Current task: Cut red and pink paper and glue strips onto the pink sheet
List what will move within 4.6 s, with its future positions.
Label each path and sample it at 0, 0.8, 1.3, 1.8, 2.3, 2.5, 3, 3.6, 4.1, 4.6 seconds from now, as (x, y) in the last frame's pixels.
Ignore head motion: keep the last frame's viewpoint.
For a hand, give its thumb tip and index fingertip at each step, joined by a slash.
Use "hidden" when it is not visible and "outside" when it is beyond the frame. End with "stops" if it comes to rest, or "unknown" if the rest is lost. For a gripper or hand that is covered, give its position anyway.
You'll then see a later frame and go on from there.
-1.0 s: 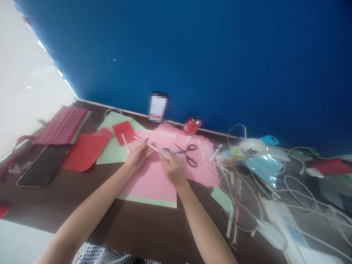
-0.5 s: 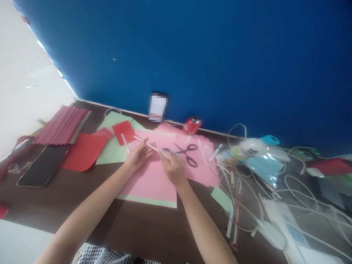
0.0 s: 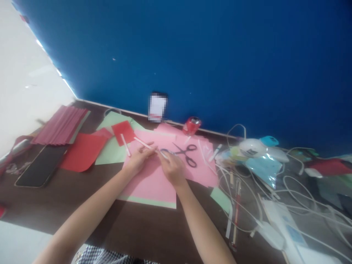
narrow red paper strip: (146, 144) (148, 151) (147, 153) (150, 155) (149, 159) (149, 161) (148, 160) (167, 150) (171, 151) (167, 147)
white tape roll: (166, 155) (167, 155) (165, 155) (166, 155) (169, 156) (170, 153) (195, 150) (196, 153) stops
left hand: (153, 148)/(152, 142) (159, 157)/(160, 154) (159, 159)/(161, 158) (158, 153)/(159, 156) (153, 147)/(154, 148) (152, 147)/(152, 144) (148, 145)/(147, 145) (159, 156)/(159, 147) (164, 162)/(164, 164) (160, 159)/(161, 163)
right hand: (163, 158)/(158, 152) (164, 157)/(162, 153) (163, 158)/(160, 155) (168, 158)/(163, 154) (173, 156)/(171, 146) (174, 154)/(168, 155) (186, 150)/(188, 148) (163, 153)/(167, 155) (167, 152)/(171, 155) (167, 154)/(171, 152)

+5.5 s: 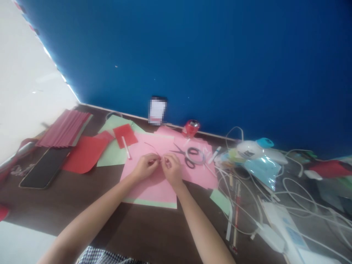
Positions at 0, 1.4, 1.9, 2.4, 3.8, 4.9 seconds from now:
narrow red paper strip: (154, 150) (164, 169) (158, 166) (155, 163) (132, 194) (138, 189)
left hand: (157, 161)/(162, 162) (149, 166)/(153, 164) (141, 164)/(147, 160) (144, 162)/(144, 161) (117, 194)/(118, 196) (122, 189)/(122, 194)
right hand: (165, 158)/(162, 158) (175, 154)/(177, 150) (168, 167)/(169, 166) (167, 164)/(170, 165) unknown

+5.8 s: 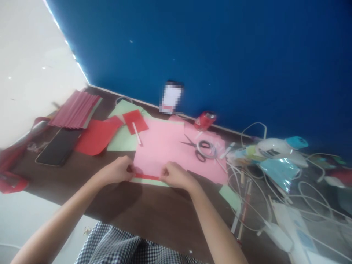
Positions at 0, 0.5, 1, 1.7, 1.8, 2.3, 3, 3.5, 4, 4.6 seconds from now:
left hand: (131, 175)/(132, 178) (130, 174)/(129, 177) (129, 174)/(127, 177) (129, 173)/(128, 177) (129, 173)/(128, 177) (129, 173)/(128, 175) (129, 173)/(128, 175) (129, 172)/(128, 174) (136, 181)/(137, 174) (140, 190)/(145, 174)
right hand: (165, 179)/(165, 182) (165, 178)/(165, 182) (164, 178)/(166, 182) (163, 178)/(166, 181) (163, 178)/(166, 181) (164, 178)/(165, 182) (163, 178)/(165, 181) (165, 178)/(167, 181) (161, 173)/(161, 170) (159, 184)/(155, 173)

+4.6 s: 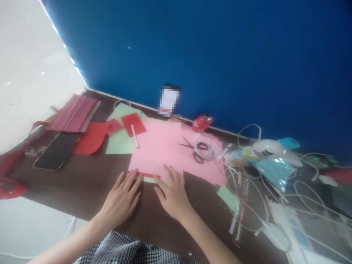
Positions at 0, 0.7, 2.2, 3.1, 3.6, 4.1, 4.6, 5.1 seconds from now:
narrow red paper strip: (144, 175) (148, 169) (139, 161) stops
left hand: (139, 193)/(144, 176) (136, 180)/(145, 168) (164, 162)/(161, 164) (162, 171)/(166, 175) (160, 171)/(165, 174) (161, 172)/(164, 174) (158, 163)/(159, 168) (162, 164)/(160, 171)
right hand: (158, 186)/(154, 175) (165, 179)/(162, 168) (173, 165)/(171, 165) (167, 170)/(165, 168) (166, 170)/(164, 168) (167, 170)/(164, 169) (197, 159)/(194, 159) (190, 161)/(188, 160)

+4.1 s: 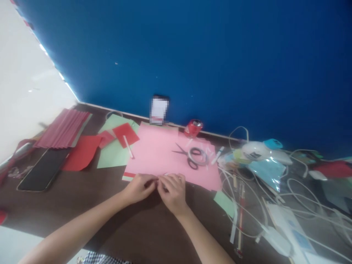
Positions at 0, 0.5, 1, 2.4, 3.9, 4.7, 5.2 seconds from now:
narrow red paper strip: (157, 179) (159, 171) (158, 173) (158, 179) (160, 176) (164, 181) (162, 179)
left hand: (155, 182)/(158, 185) (152, 174)/(152, 178) (155, 175)/(154, 182) (158, 181)/(159, 187) (156, 176)/(154, 182) (153, 182)/(160, 182) (149, 176)/(153, 174)
right hand: (161, 180)/(158, 179) (190, 166)/(188, 166) (183, 169)/(181, 168) (163, 181)/(161, 182) (189, 166)/(191, 165) (173, 172)/(169, 180) (171, 177)/(174, 179)

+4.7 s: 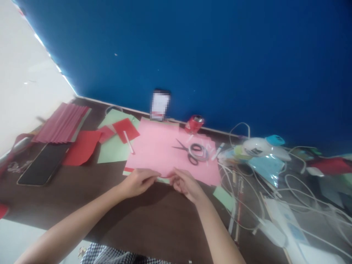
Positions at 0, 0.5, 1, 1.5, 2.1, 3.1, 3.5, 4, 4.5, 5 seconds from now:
left hand: (154, 177)/(160, 177) (150, 171)/(154, 170) (149, 177)/(152, 178) (149, 182)/(156, 179) (147, 182)/(154, 180) (149, 183)/(157, 176) stops
right hand: (174, 167)/(170, 175) (171, 172)/(174, 174) (169, 174)/(172, 177) (169, 174)/(172, 178) (169, 175)/(172, 179) (168, 175)/(171, 178) (169, 176)/(171, 179) (171, 176)/(170, 179) (174, 176)/(174, 173) (167, 190)/(171, 177)

